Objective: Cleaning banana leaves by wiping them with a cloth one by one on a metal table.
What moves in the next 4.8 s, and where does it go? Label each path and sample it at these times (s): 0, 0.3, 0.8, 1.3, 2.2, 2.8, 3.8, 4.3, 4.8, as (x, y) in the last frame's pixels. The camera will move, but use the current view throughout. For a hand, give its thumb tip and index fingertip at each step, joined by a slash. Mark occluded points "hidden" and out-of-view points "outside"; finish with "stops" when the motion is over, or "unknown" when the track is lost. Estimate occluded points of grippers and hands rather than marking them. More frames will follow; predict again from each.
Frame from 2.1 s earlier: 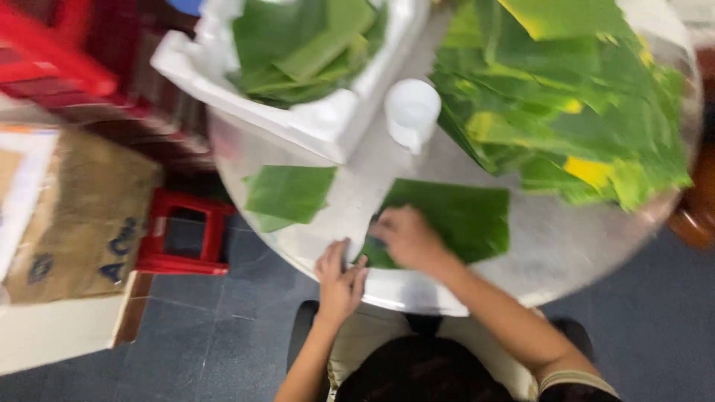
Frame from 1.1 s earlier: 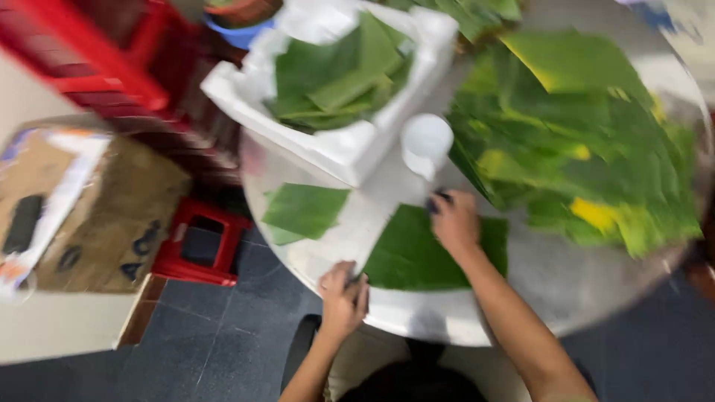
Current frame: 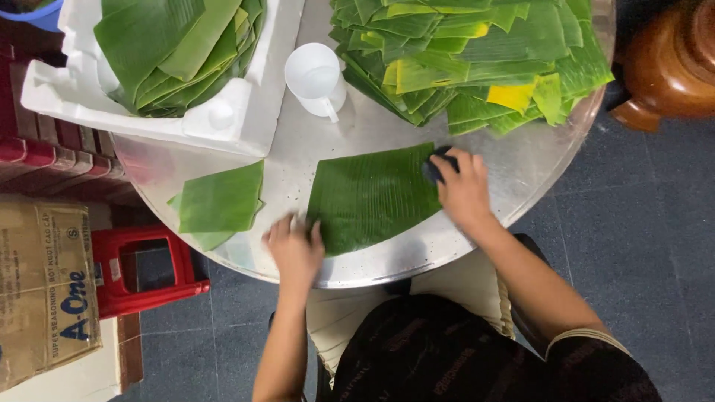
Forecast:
dark cloth: (438, 165) (490, 208) (556, 210) (330, 208) (374, 227) (333, 212) (314, 180) (315, 209) (330, 219)
banana leaf piece: (373, 198) (375, 198) (402, 191) (364, 186) (357, 195) (362, 195) (361, 203) (362, 197) (363, 190)
left hand: (320, 222)/(314, 221) (339, 171)/(337, 145) (340, 203)/(359, 199) (334, 247)/(317, 227) (349, 251)/(329, 228) (353, 253)/(335, 235) (337, 254)/(332, 243) stops
right hand: (440, 182)/(435, 161) (487, 195)/(484, 182) (567, 195)/(566, 179) (335, 215)/(324, 209) (370, 225)/(358, 219) (324, 191)/(311, 180) (327, 193)/(305, 183) (326, 218)/(308, 212) (347, 225)/(325, 211)

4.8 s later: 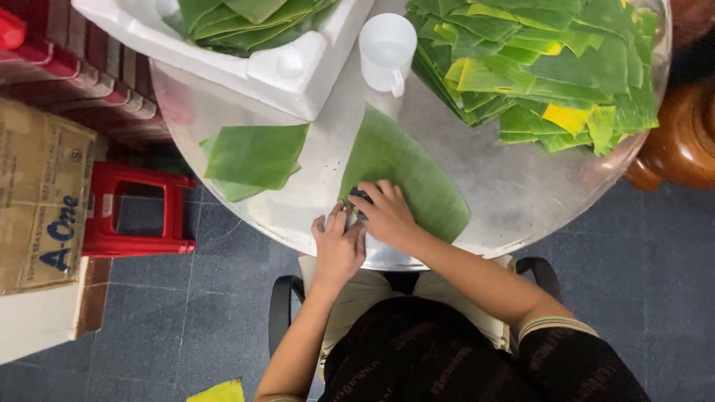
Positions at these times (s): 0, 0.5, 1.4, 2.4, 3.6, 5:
dark cloth: (360, 200) (373, 197) (420, 156) (566, 249) (386, 150) (530, 191)
banana leaf piece: (402, 179) (402, 179) (396, 186) (404, 187) (424, 193) outside
left hand: (362, 230)/(364, 221) (363, 229)/(366, 222) (364, 228)/(365, 219) (438, 259)/(442, 261) (341, 193)/(343, 185) (226, 31)/(218, 26)
right hand: (374, 210)/(357, 191) (380, 206)/(370, 191) (416, 171)/(412, 151) (573, 227)/(577, 215) (387, 153)/(383, 145) (528, 184)/(538, 170)

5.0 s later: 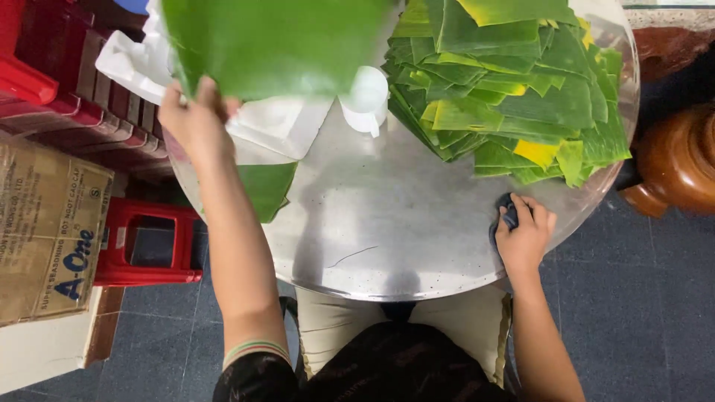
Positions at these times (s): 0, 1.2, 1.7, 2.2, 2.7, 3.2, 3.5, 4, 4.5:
dark cloth: (507, 217) (506, 213) (509, 212) (521, 215) (393, 234) (416, 233) (431, 226) (427, 223) (365, 208)
banana leaf piece: (277, 39) (215, 53) stops
banana leaf piece: hidden hidden (487, 81) (453, 149) (422, 229) (430, 234) (439, 230) stops
left hand: (211, 86)/(204, 83) (457, 88)/(456, 76) (472, 90)/(472, 87) (428, 221)/(430, 221) (382, 278)/(377, 256) (371, 212)/(367, 194) (349, 259)/(345, 251) (187, 326)/(156, 314) (351, 214)/(357, 203)
right hand: (505, 209)/(513, 196) (502, 216)/(510, 198) (503, 214)/(512, 199) (515, 208)/(526, 198) (386, 223)/(385, 213) (409, 220)/(407, 207) (423, 215)/(423, 202) (418, 215)/(420, 201) (368, 207)/(362, 195)

